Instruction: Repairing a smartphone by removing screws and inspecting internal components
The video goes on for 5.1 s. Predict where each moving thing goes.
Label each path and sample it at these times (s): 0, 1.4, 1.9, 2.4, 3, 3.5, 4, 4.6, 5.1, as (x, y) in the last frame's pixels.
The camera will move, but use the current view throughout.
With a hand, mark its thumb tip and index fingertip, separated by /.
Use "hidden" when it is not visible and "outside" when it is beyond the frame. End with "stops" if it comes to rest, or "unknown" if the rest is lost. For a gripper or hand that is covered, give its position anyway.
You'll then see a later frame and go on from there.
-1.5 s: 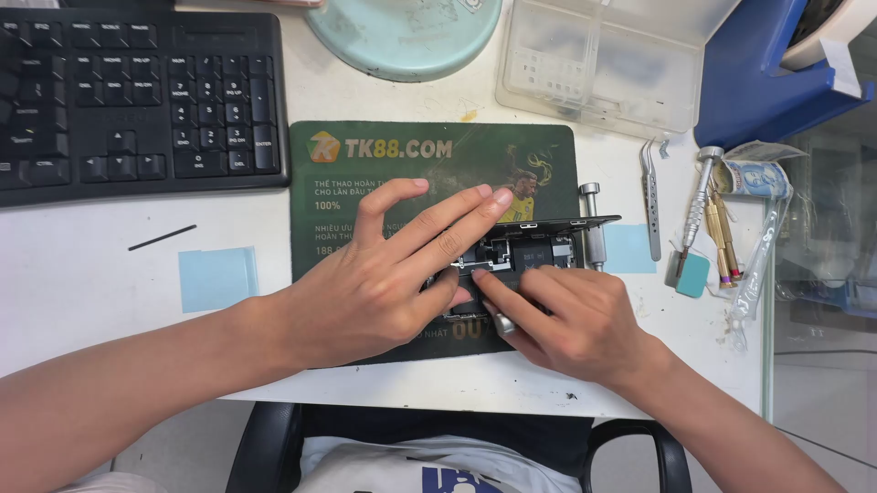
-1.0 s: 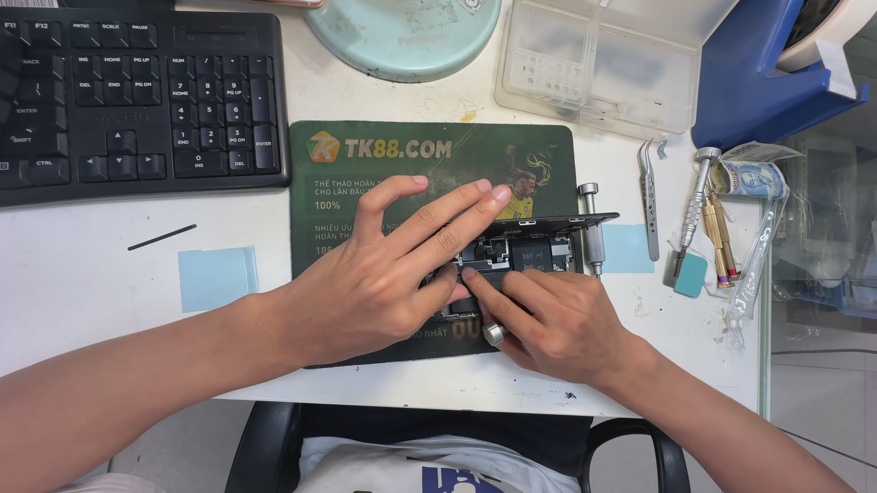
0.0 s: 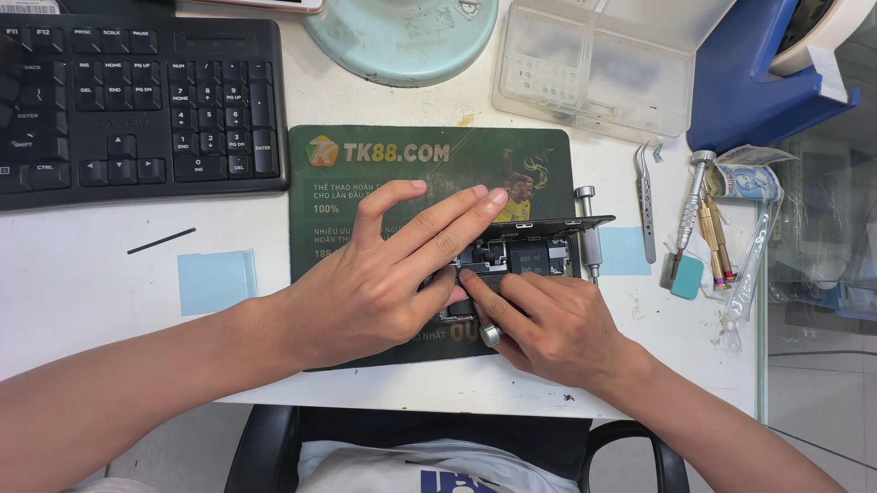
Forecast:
gray precision screwdriver: (493, 330) (549, 259) (543, 257) (541, 256) (541, 254) (540, 256) (539, 256) (542, 257) (563, 260)
left hand: (474, 265)/(450, 265) (489, 272)/(433, 285) stops
right hand: (502, 305)/(467, 277) (520, 274)/(578, 207) (514, 274)/(567, 208) (512, 272)/(564, 205) (511, 271)/(562, 203) (510, 271)/(562, 203) (509, 273)/(560, 204) (513, 274)/(563, 204) (542, 266)/(583, 226)

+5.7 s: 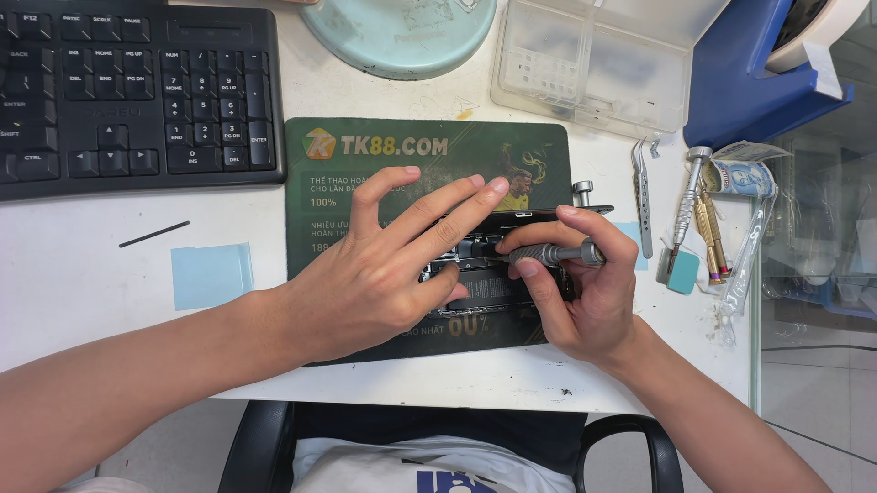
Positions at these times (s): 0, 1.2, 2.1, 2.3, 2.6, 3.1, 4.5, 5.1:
gray precision screwdriver: (548, 255) (520, 261) (520, 262) (521, 258) (547, 260) (528, 251) (533, 244) (527, 242)
left hand: (483, 273)/(421, 281) (472, 261)/(414, 287) (465, 259)/(415, 280) (475, 267)/(407, 289) (474, 270)/(406, 289) (485, 268)/(413, 283) (481, 257)/(416, 281) (475, 251)/(417, 278)
right hand: (529, 260)/(562, 221) (513, 257)/(508, 218) (487, 271)/(515, 222) (487, 267)/(522, 221) (512, 269)/(573, 220) (511, 257)/(566, 195) (520, 243)/(569, 182) (513, 242)/(558, 181)

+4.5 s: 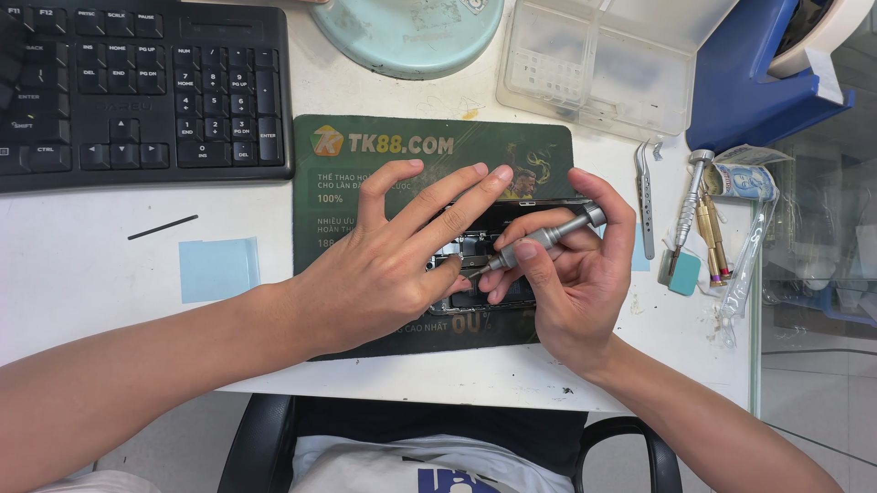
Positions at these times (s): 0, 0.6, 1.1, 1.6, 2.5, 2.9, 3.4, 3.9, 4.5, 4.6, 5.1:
left hand: (486, 255)/(422, 277) (481, 248)/(423, 275) (481, 247)/(422, 276) (469, 240)/(422, 278) (475, 244)/(424, 277) (481, 245)/(436, 265) (479, 245)/(437, 268) (488, 249)/(443, 263) (487, 254)/(433, 267) stops

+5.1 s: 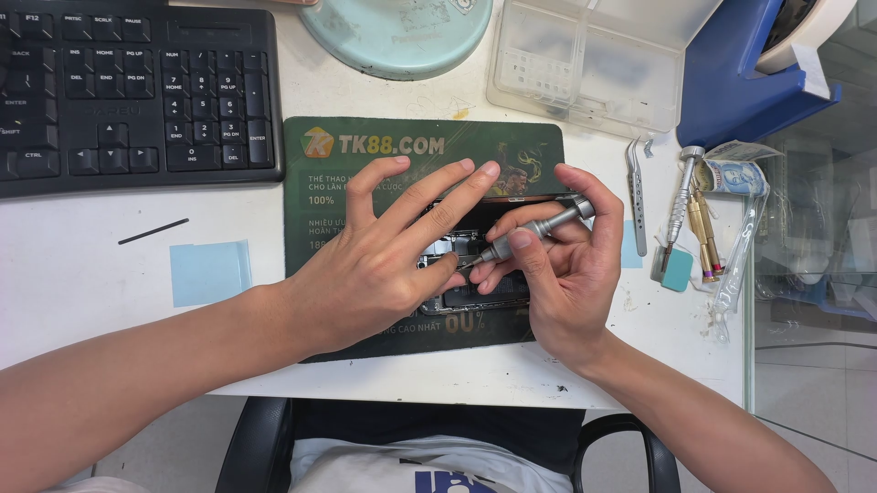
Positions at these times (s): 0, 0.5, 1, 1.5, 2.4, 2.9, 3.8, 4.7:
gray precision screwdriver: (528, 234) (537, 241) (497, 236) (490, 239) (448, 261) (459, 262) (441, 267) (446, 271)
opened black smartphone: (500, 249) (495, 250) (485, 252) (483, 252) (484, 252) (487, 254) (494, 253) (497, 257)
left hand: (480, 253)/(423, 268) (467, 269)/(449, 263) (442, 256)/(449, 268) (443, 262)/(436, 269) (440, 270)/(441, 272) (441, 272)/(451, 269) (445, 278)/(450, 275) (451, 284)/(453, 263)
right hand: (519, 232)/(560, 178) (515, 246)/(577, 191) (467, 244)/(514, 195) (461, 247)/(498, 201) (464, 270)/(453, 263) (454, 267)/(452, 239) (448, 281)/(439, 255) (445, 286)/(445, 249)

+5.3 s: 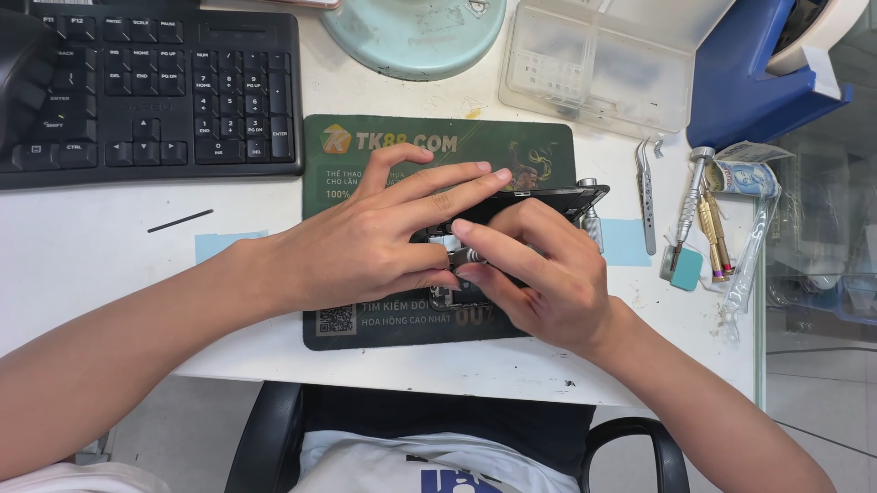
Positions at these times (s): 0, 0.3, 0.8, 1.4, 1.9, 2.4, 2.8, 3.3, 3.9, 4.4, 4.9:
gray precision screwdriver: (467, 255) (464, 257) (534, 246) (536, 232) (537, 235) (528, 235) (536, 235) (541, 221) (525, 221) (525, 223) (486, 244)
left hand: (462, 276)/(443, 256) (462, 277)/(454, 253) (466, 279)/(419, 262) (471, 276)/(420, 259) (472, 269)/(424, 257) (474, 265)/(430, 256) (472, 259)/(431, 254) (445, 212)/(472, 214) (438, 215)/(487, 180) (440, 221)/(488, 183) (406, 212)/(482, 172)
right hand: (470, 259)/(464, 230) (469, 259)/(463, 233) (530, 261)/(590, 212) (535, 233)/(582, 186) (534, 245)/(589, 199) (522, 244)/(572, 198) (536, 243)/(589, 195) (533, 222)/(577, 183) (516, 225)/(552, 179) (514, 229)/(551, 182) (475, 247)/(477, 223)

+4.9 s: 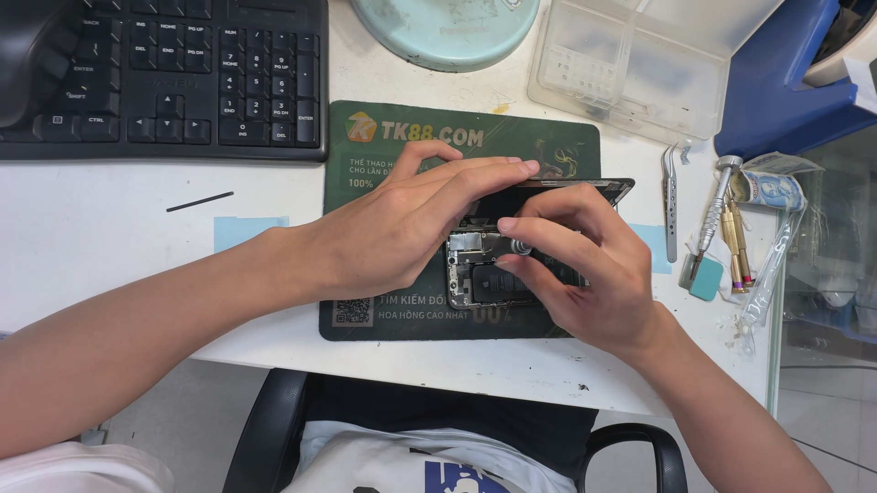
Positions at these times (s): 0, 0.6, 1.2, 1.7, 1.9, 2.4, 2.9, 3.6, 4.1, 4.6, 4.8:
gray precision screwdriver: (517, 245) (510, 244) (495, 251) (500, 248) (503, 254) (705, 249) (653, 210) (658, 207) stops
silver precision screwdriver: hidden hidden (614, 231) (614, 231) (614, 231) (614, 231) (614, 231) (585, 220) (522, 231) (586, 234) (587, 230)
left hand: (432, 207)/(519, 171) (439, 205)/(518, 172) (466, 202)/(513, 176) (456, 201)/(515, 178) (451, 200)/(515, 180) (465, 206)/(516, 185) (463, 214)/(510, 194) (471, 210)/(513, 183) (470, 207)/(513, 182) (465, 228)/(493, 228) (489, 259)/(499, 233)
right hand: (504, 248)/(511, 223) (499, 252)/(511, 219) (489, 262)/(500, 236) (507, 246)/(510, 228) (499, 266)/(504, 229) (719, 261)/(853, 226) (649, 180)/(667, 156) (586, 227)/(627, 201) (513, 246)/(554, 231) (584, 224)/(625, 198) (577, 219)/(620, 192)

